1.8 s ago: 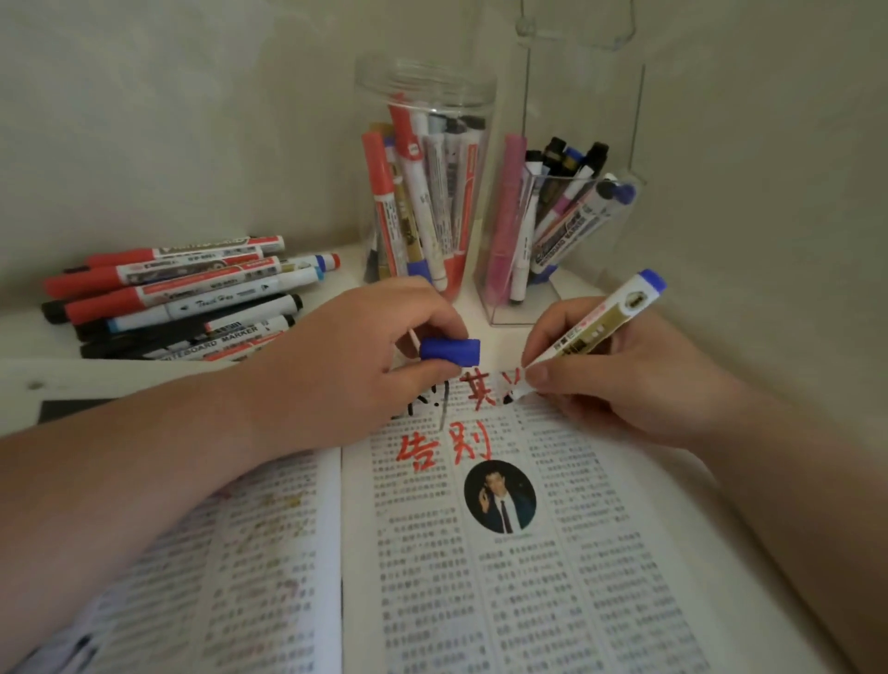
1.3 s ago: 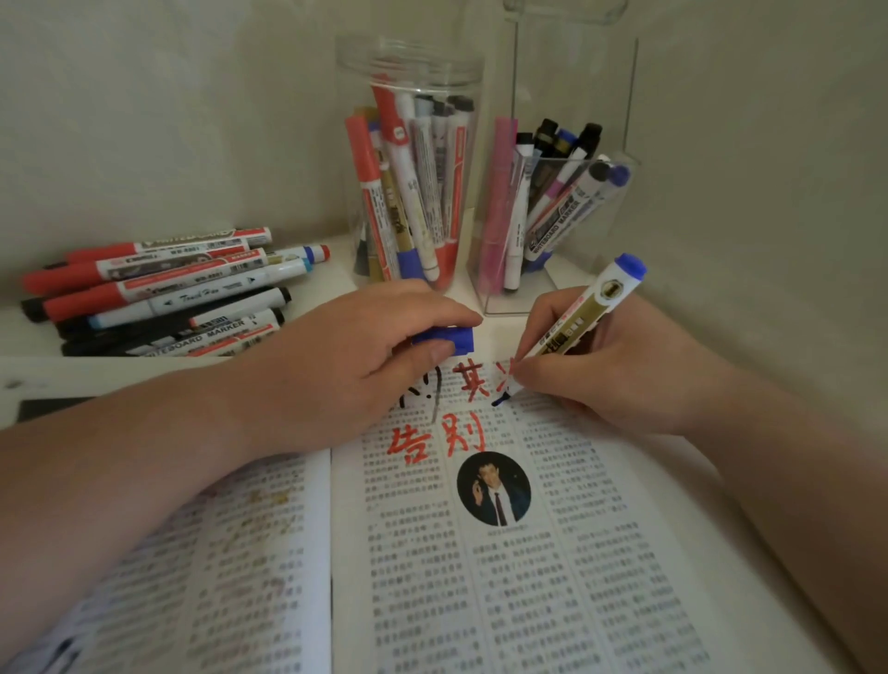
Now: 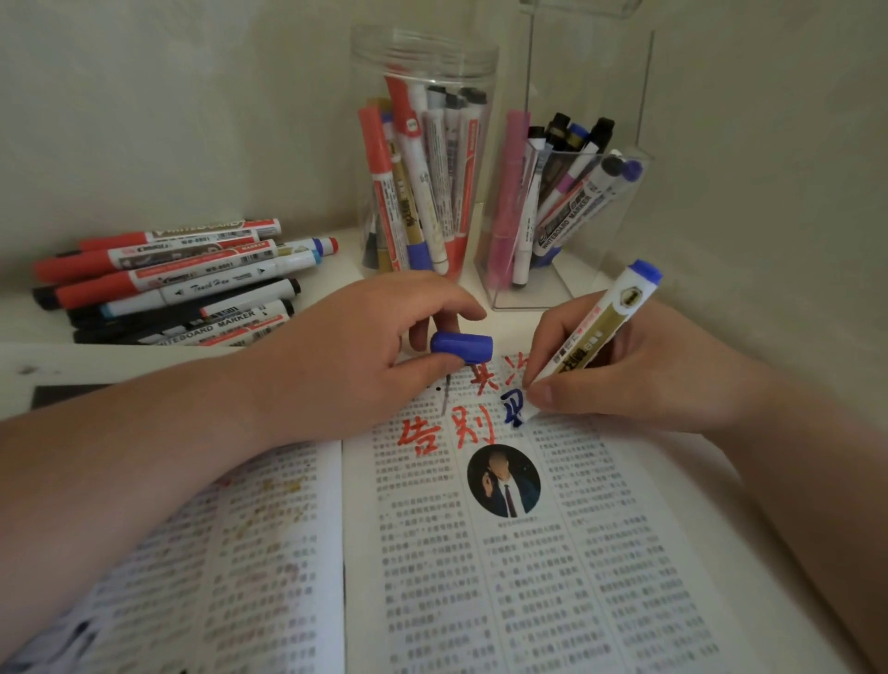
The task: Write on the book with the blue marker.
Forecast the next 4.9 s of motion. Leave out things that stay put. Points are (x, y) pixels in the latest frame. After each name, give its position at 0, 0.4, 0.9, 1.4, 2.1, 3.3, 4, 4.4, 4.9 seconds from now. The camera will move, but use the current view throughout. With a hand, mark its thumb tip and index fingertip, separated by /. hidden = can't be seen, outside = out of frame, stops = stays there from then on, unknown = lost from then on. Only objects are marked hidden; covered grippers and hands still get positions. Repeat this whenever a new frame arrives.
white and gold marker with blue end: (588, 338) (587, 336) (604, 338) (612, 325) (616, 330) (624, 317) (621, 329) (622, 314) (596, 281)
blue marker cap: (462, 346) (458, 339) (463, 337) (456, 338) (459, 350) (461, 347) (463, 348) (463, 350) (480, 373)
left hand: (463, 358)/(486, 317) (463, 354)/(471, 309) (456, 348)/(481, 319) (464, 354)/(486, 323) (475, 350)/(488, 332) (474, 364)/(485, 328) (476, 366)/(490, 331) (480, 370)/(497, 316) (498, 397)/(524, 246)
right hand: (530, 391)/(535, 390) (529, 389)/(538, 388) (553, 396)/(568, 399) (556, 375)/(567, 375) (553, 393)/(575, 389) (570, 367)/(584, 369) (559, 381)/(585, 382) (555, 381)/(562, 374) (533, 298)/(541, 317)

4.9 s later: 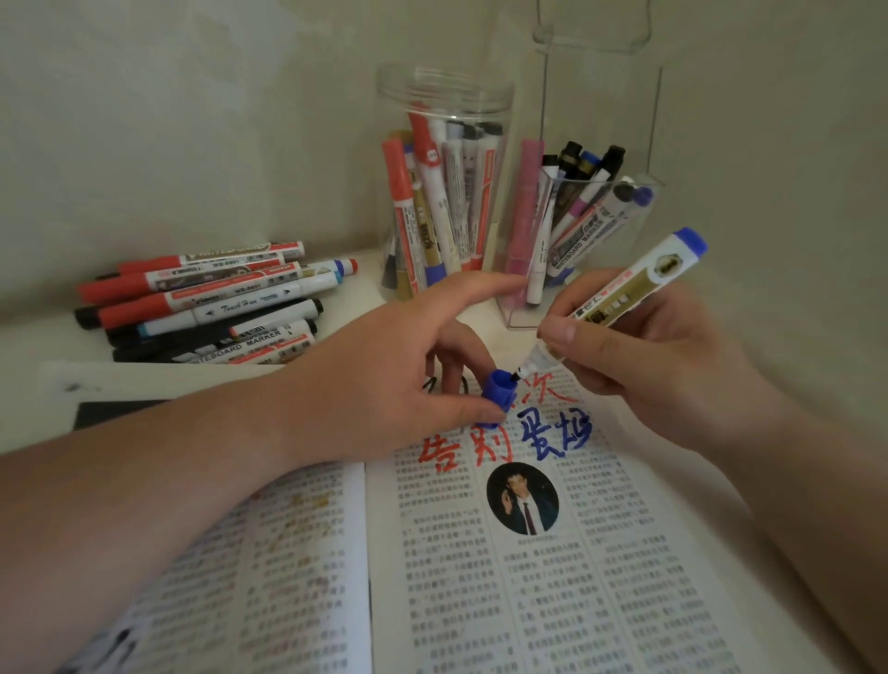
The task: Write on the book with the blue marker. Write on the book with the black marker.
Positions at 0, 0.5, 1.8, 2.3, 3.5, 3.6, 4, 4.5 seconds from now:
white and gold marker with blue end: (610, 303) (561, 315) (264, 227) (254, 148) (445, 173) stops
blue marker cap: (499, 392) (502, 401) (344, 239) hidden (463, 239) stops
black whiteboard marker with black label: (590, 229) (590, 229) (590, 229) (590, 229) (590, 229) (590, 229) (582, 226) outside
left hand: (517, 415)/(542, 270) (523, 419)/(547, 263) outside (77, 74)/(19, 171) (363, 278)/(280, 309) (368, 288)/(288, 314) (382, 298)/(297, 325) (393, 289)/(373, 300)
right hand: (552, 321)/(558, 338) (500, 336)/(485, 332) (274, 229)/(281, 231) (232, 179)/(239, 153) (612, 134)/(633, 156) (608, 165)/(631, 188) (594, 192)/(614, 192) outside

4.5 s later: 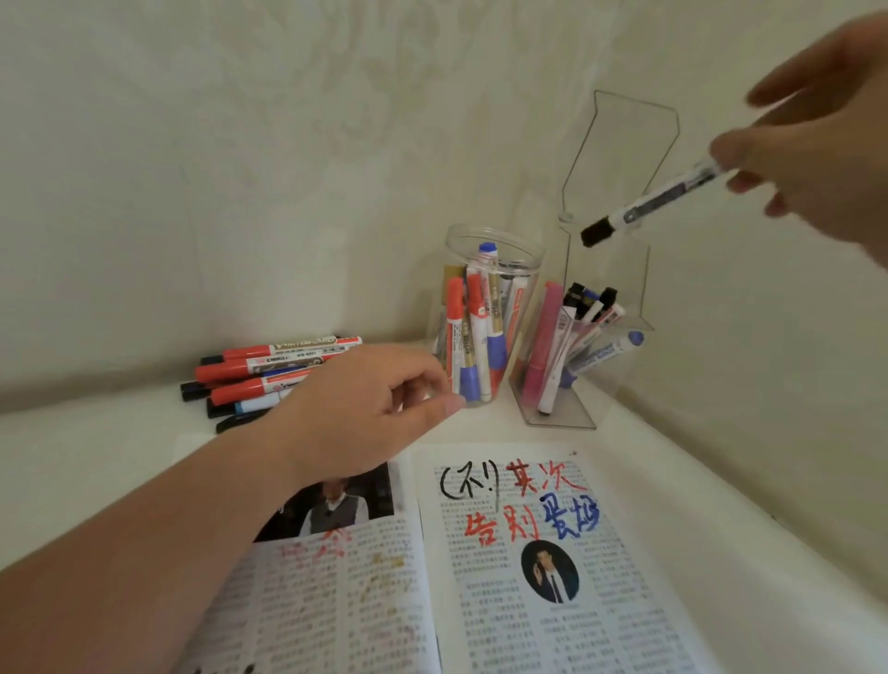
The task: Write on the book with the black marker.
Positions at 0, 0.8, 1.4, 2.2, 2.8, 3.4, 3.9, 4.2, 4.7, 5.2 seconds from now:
black whiteboard marker with black label: (666, 195) (505, 371) (548, 448) (539, 487) (553, 470) (554, 491) (557, 479) (557, 484) (560, 474) (555, 497)
black marker cap: (597, 233) (504, 345) (440, 422) (461, 459) (457, 475) stops
left hand: (461, 396)/(442, 401) (475, 397)/(474, 409) (446, 435)/(481, 395) (472, 473)/(485, 452) (468, 495)/(485, 443) (466, 501)/(501, 445) (464, 498)/(501, 446) (468, 502)/(499, 449) stops
right hand: (694, 141)/(727, 111) (484, 395)/(471, 374) (517, 503)/(498, 481) (479, 529)/(492, 536) (495, 520)/(501, 522) (504, 552)/(513, 555) (497, 527)/(504, 527) (507, 539)/(513, 540) (498, 526)/(514, 528) (499, 565)/(503, 557)

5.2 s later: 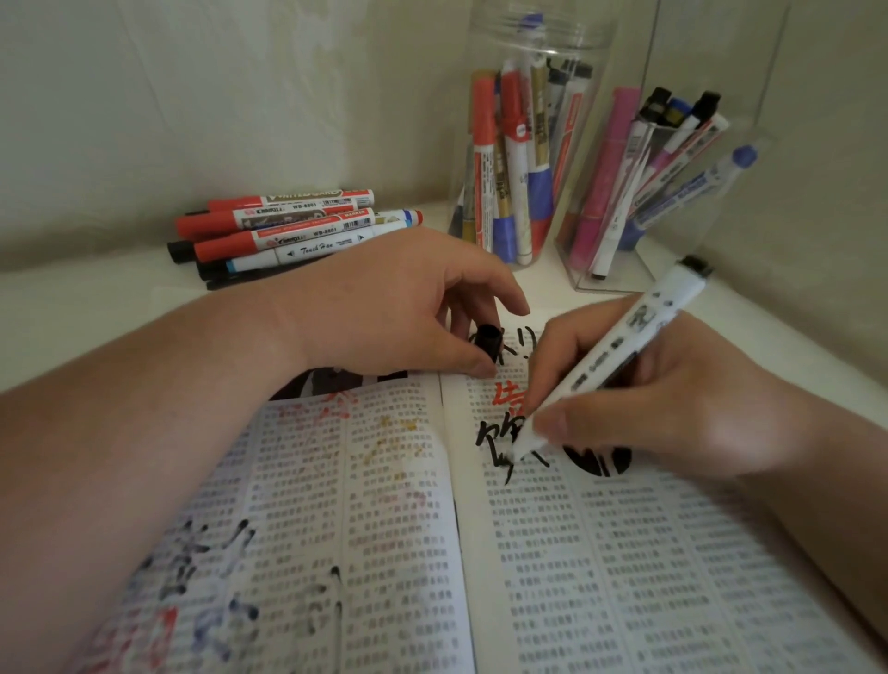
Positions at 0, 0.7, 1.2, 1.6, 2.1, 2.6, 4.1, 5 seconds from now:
black whiteboard marker with black label: (610, 357) (624, 278) (551, 287) (536, 302) (558, 248) outside (561, 111) (561, 111)
black marker cap: (486, 342) (512, 359) (522, 369) (521, 377) (559, 192) outside hidden hidden
white barcode marker with black end: (624, 192) (624, 192) (624, 192) (624, 192) (624, 192) (624, 192) (652, 153) (543, 227)
left hand: (502, 372)/(536, 311) (522, 390)/(576, 261) (528, 387)/(586, 259) (504, 365)/(542, 266) (533, 306)/(505, 310) (524, 236)/(519, 240) (513, 289)/(506, 300) (521, 244)/(534, 265)
right hand: (533, 431)/(538, 423) (546, 316)/(556, 324) (501, 331)/(505, 330) (492, 340)/(497, 343) (597, 191)/(594, 170) outside (687, 67)/(672, 53) (572, 192)/(611, 192)

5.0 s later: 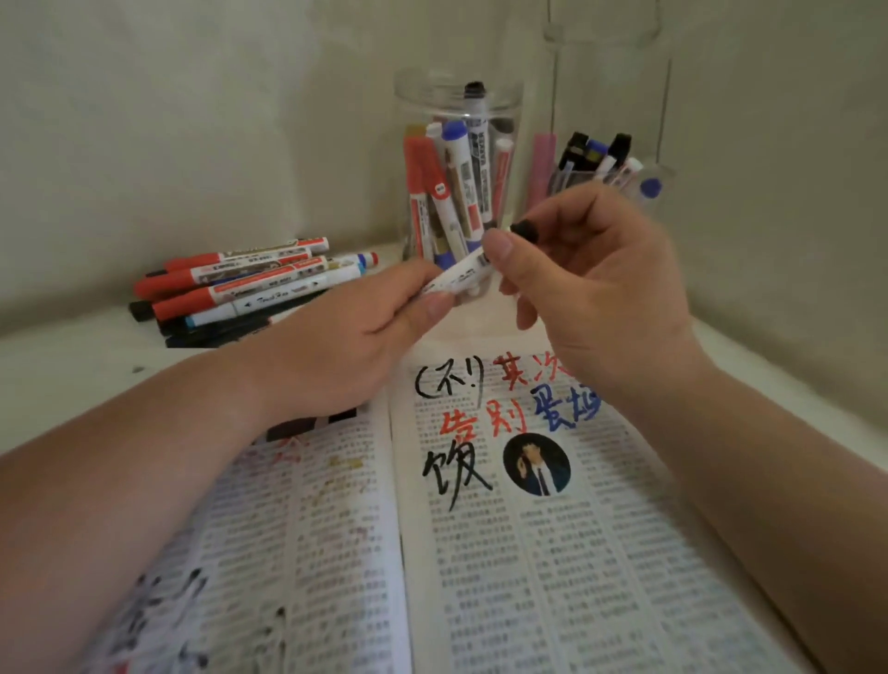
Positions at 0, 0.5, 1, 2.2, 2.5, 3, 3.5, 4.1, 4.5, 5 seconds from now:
white barcode marker with black end: (472, 267) (555, 242) (587, 359) (645, 352) (640, 354) (641, 375) (668, 319) (541, 233) (498, 296) (470, 308)
white marker cap with black tip: hidden hidden (452, 339) (462, 383) (463, 376) (451, 363) (469, 359) (471, 334) (471, 353) (459, 364)
left hand: (449, 286)/(465, 303) (432, 320)/(463, 311) (461, 358)/(466, 321) (469, 401)/(475, 380) (471, 390)/(444, 389) (475, 390)/(493, 358) (486, 359)/(463, 354) (479, 356)/(453, 285) (471, 373)/(458, 306) (473, 371)/(459, 302)
right hand: (485, 238)/(519, 236) (532, 246)/(520, 249) (515, 414)/(507, 409) (584, 410)/(602, 411) (590, 400)/(603, 409) (593, 437)/(611, 434) (604, 362)/(630, 374) (483, 289)/(505, 283) (462, 277)/(474, 290) (440, 279)/(444, 284)

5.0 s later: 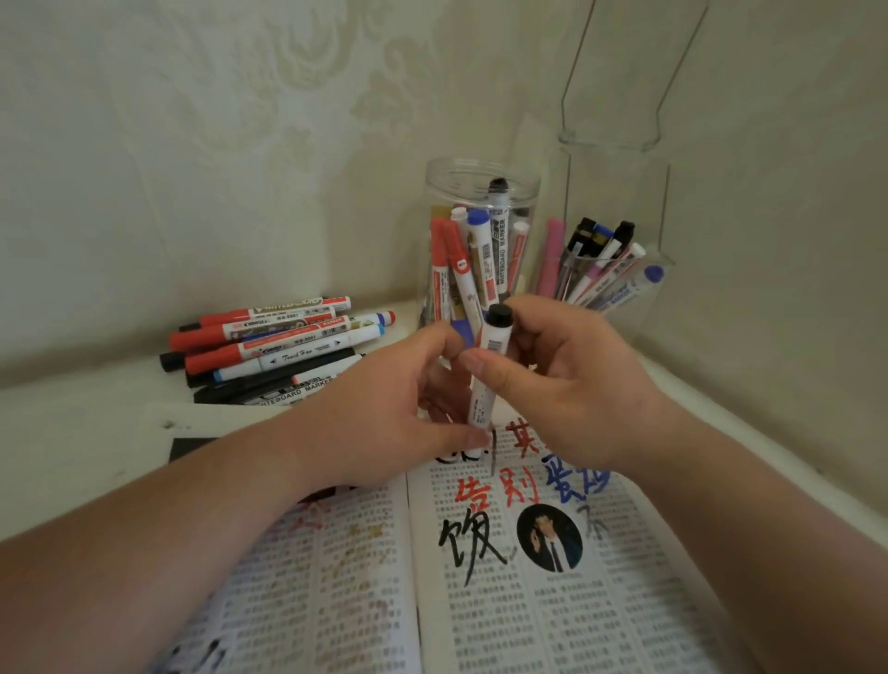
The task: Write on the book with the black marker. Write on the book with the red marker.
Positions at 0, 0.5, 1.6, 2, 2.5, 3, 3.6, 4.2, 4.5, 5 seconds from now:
white barcode marker with black end: (487, 378) (505, 335) hidden hidden hidden hidden hidden hidden hidden hidden
white marker cap with black tip: (477, 434) (479, 381) hidden hidden hidden hidden hidden hidden hidden hidden
red and white whiteboard marker: (608, 279) (608, 279) (608, 279) (597, 286) (688, 158) (494, 334) (550, 328) (718, 442) (697, 445) (711, 453)
red marker cap: hidden hidden hidden hidden (643, 223) (571, 288) (480, 369) (465, 408) (473, 423) (476, 428)
left hand: (489, 440)/(477, 372) (480, 403)/(459, 384) (468, 384)/(466, 372) (466, 390)/(465, 379) (475, 383)/(473, 368) (464, 368)/(476, 369) (511, 382)/(510, 351) (478, 440)/(480, 380) (486, 458)/(489, 414) (494, 456)/(501, 415)
right hand: (464, 354)/(467, 358) (488, 326)/(532, 243) (628, 172)/(630, 191) (637, 259)/(652, 263) (734, 35)/(747, 59) (535, 295)/(539, 313) (546, 306)/(548, 331) (647, 491)/(659, 475) (618, 479)/(643, 481) (653, 500)/(667, 500)

